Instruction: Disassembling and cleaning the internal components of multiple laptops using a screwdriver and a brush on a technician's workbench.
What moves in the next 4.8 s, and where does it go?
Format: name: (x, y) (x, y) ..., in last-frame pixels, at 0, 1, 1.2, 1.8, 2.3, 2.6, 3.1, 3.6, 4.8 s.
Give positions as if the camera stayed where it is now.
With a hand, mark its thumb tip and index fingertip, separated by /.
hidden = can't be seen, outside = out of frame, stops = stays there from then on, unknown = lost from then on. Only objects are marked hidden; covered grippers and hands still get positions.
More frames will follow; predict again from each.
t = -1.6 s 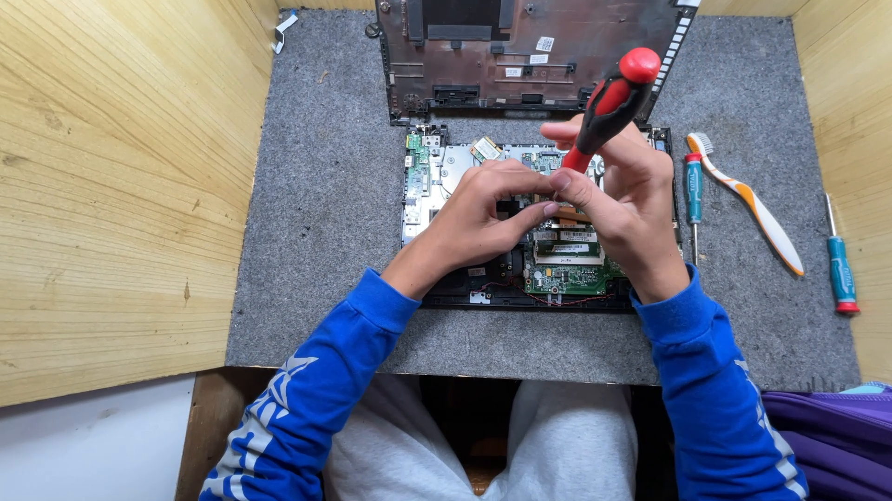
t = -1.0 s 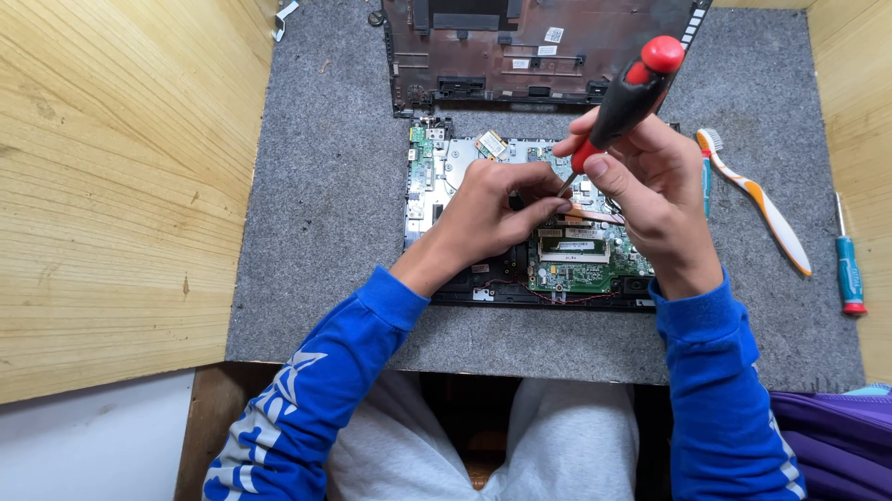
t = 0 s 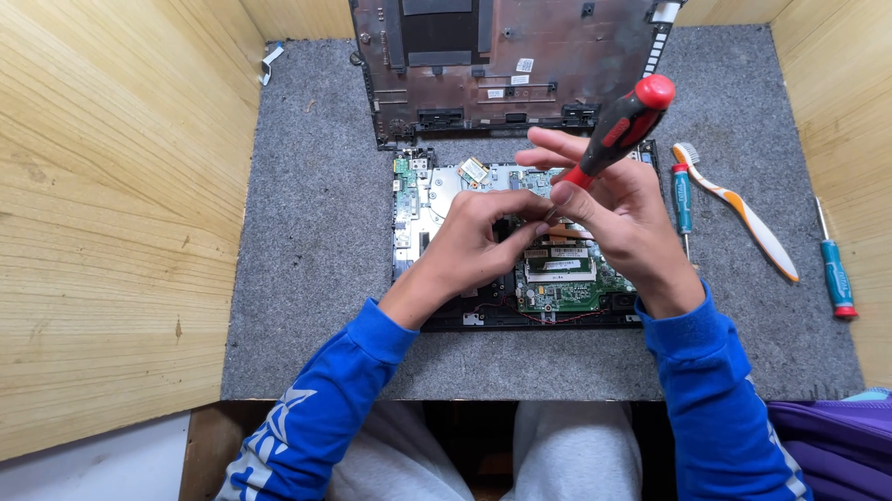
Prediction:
red and black screwdriver: (599, 156) (580, 157) (575, 169) (690, 114) (681, 115) (679, 115) (694, 126) (735, 152) (696, 142)
left hand: (548, 225)/(554, 214) (550, 226)/(558, 214) (559, 229)/(528, 227) (525, 223)/(538, 205) (533, 225)/(525, 227) (505, 212)/(501, 216) (277, 274)/(281, 262) (332, 241)/(332, 227) (560, 210)/(567, 208)
right hand: (549, 189)/(535, 135) (553, 200)/(539, 154) (542, 218)/(547, 147) (628, 158)/(652, 98) (626, 152)/(652, 95) (632, 149)/(655, 92) (637, 146)/(682, 116) (674, 165)/(730, 137) (643, 155)/(687, 130)

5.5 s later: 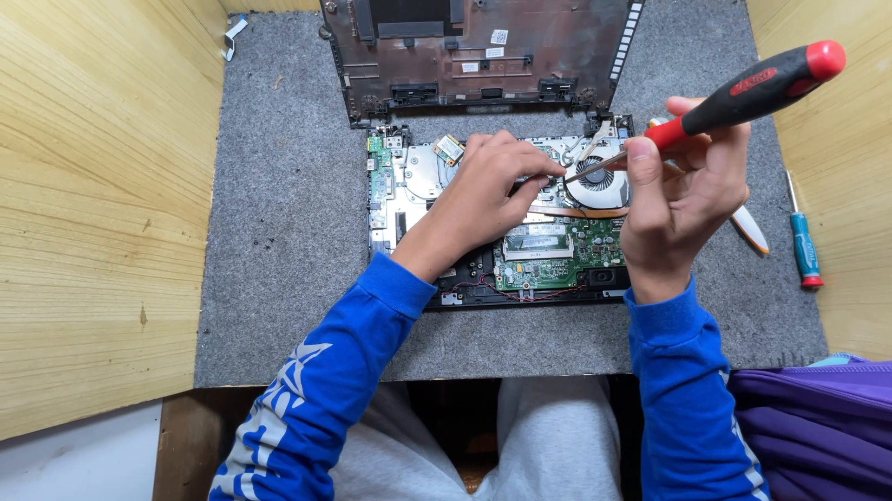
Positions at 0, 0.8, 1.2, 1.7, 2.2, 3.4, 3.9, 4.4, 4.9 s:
red and black screwdriver: (694, 121) (676, 118) (772, 114) (785, 118) (769, 122) (618, 158) (605, 170) (743, 127) (745, 136)
copper heat pipe heatsink: (583, 213) (583, 213) (580, 212) (585, 211) (582, 206) (569, 200) (577, 198) (617, 204) (449, 152)
left hand: (544, 182)/(564, 179) (553, 234)/(557, 187) (536, 226)/(519, 205) (551, 226)/(552, 195) (553, 211)/(540, 204) (547, 211)/(552, 183) (546, 208)/(550, 178) (559, 215)/(561, 188) (405, 185)/(392, 152)
right hand: (638, 139)/(672, 107) (629, 132)/(667, 104) (713, 126)/(758, 96) (740, 123)/(782, 98) (748, 122)/(734, 130) (583, 187)/(594, 184) (593, 206)/(584, 190) (691, 123)/(706, 138) (707, 130)/(724, 146)

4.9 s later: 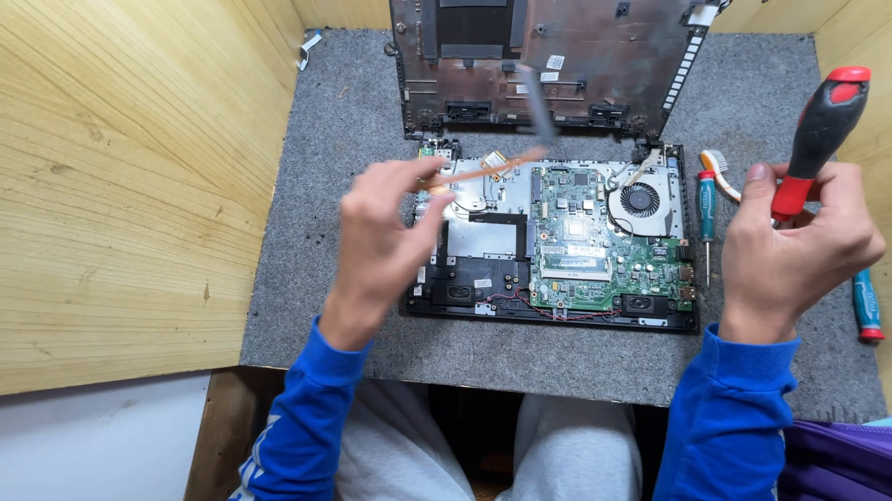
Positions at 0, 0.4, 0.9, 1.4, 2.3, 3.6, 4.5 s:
red and black screwdriver: (801, 173) (755, 174) (827, 159) (702, 98) (723, 125) (696, 129) (692, 105)
copper heat pipe heatsink: (502, 166) (356, 122) (364, 121) (389, 110) stops
left hand: (452, 195)/(443, 163) (334, 143)/(321, 124) (340, 149)/(325, 133) (445, 147)/(433, 123) (565, 197)/(611, 194) (597, 195)/(624, 178) (627, 182)/(643, 170)
right hand: (760, 164)/(778, 182) (721, 169)/(736, 188) (814, 164)/(763, 178) (653, 112)/(664, 97) (675, 126)/(687, 112) (647, 139)/(654, 126) (660, 127)/(659, 91)

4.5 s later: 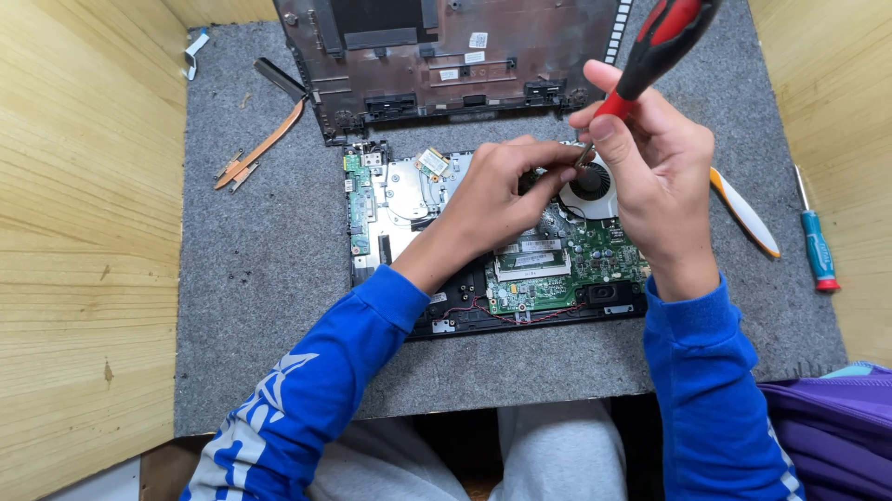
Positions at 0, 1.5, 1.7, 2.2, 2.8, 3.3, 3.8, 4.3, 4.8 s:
red and black screwdriver: (630, 86) hidden hidden (694, 68) (648, 66) (713, 75) (706, 81) (705, 81) (645, 127)
left hand: (573, 175)/(588, 160) (721, 39)/(678, 13) (750, 54)/outside (739, 56)/outside (749, 87)/(694, 28) (536, 166)/(535, 123) (518, 241)/(478, 168) (516, 229)/(476, 169) (513, 214)/(499, 156)
right hand: (599, 116)/(593, 72) (594, 133)/(616, 158) (630, 132)/(654, 166) (611, 140)/(642, 178) (576, 151)/(583, 137) (622, 103)/(667, 62) (643, 95)/(679, 70) (641, 94)/(673, 73) (579, 166)/(595, 126)

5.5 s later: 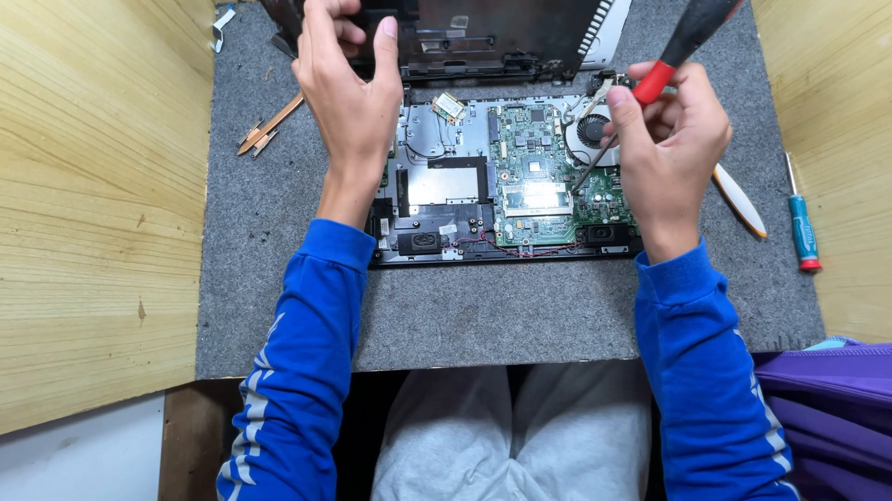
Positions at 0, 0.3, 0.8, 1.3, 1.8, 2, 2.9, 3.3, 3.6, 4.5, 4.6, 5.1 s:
red and black screwdriver: (666, 64) (667, 75) (648, 78) (665, 65) (656, 62) (663, 60) (719, 58) (607, 101) (569, 132) (540, 164) (538, 167) (531, 175)
laptop bottom cover: (453, 28) (451, 29) (457, 32) (462, 33) (476, 24) (480, 24) (487, 19) stops
opened laptop with exposed motherboard: (507, 177) (507, 177) (507, 177) (512, 176) (511, 176) (512, 181) (479, 175) stops
left hand: (384, 23)/(363, 22) (357, 36)/(305, 12) (352, 46)/(306, 12) (359, 50)/(319, 37) (378, 35)/outside (379, 37)/(341, 17) (546, 152)/(535, 88) (503, 137)/(518, 127) (514, 146)/(524, 139) (451, 241)/(454, 234) (455, 238)/(451, 235) (464, 220)/(462, 182)
right hand: (613, 85)/(631, 82) (635, 94)/(649, 120) (633, 102)/(645, 127) (646, 90)/(652, 112) (642, 89)/(647, 111) (649, 88)/(652, 105) (676, 93)/(663, 78) (553, 130)/(554, 135) (515, 171)/(530, 162) (495, 198)/(506, 179) (496, 199)/(506, 182) (489, 204)/(499, 184)

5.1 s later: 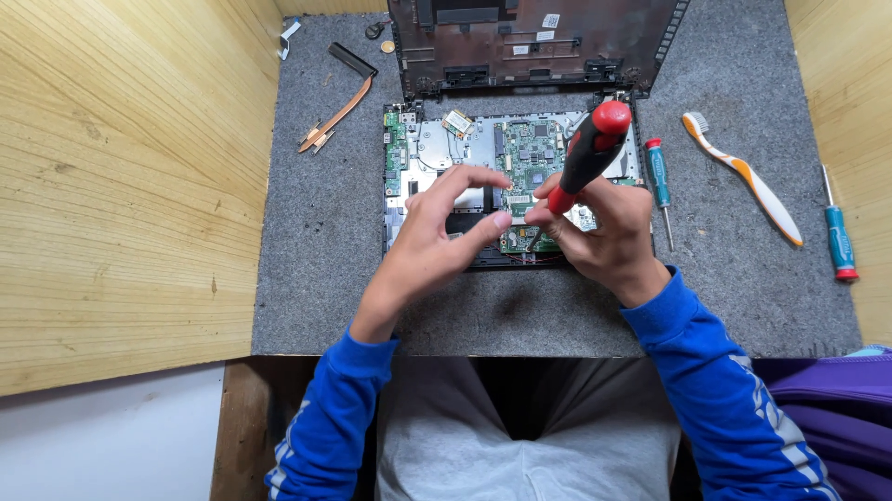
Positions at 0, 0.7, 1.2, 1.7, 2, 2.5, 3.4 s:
red and black screwdriver: (573, 184) (592, 156) (549, 168) (571, 154) (563, 150) (574, 152) (566, 139)
left hand: (509, 222)/(507, 188) (625, 168)/(626, 96) (573, 137)/(563, 54) (557, 168)/(615, 69) (547, 173)/(590, 100) (521, 146)/(582, 99) (554, 153)/(586, 134)
right hand: (531, 210)/(541, 191) (540, 214)/(534, 191) (533, 220)/(518, 226) (541, 219)/(528, 196) (533, 216)/(531, 205) (535, 221)/(521, 199) (534, 216)/(525, 195)

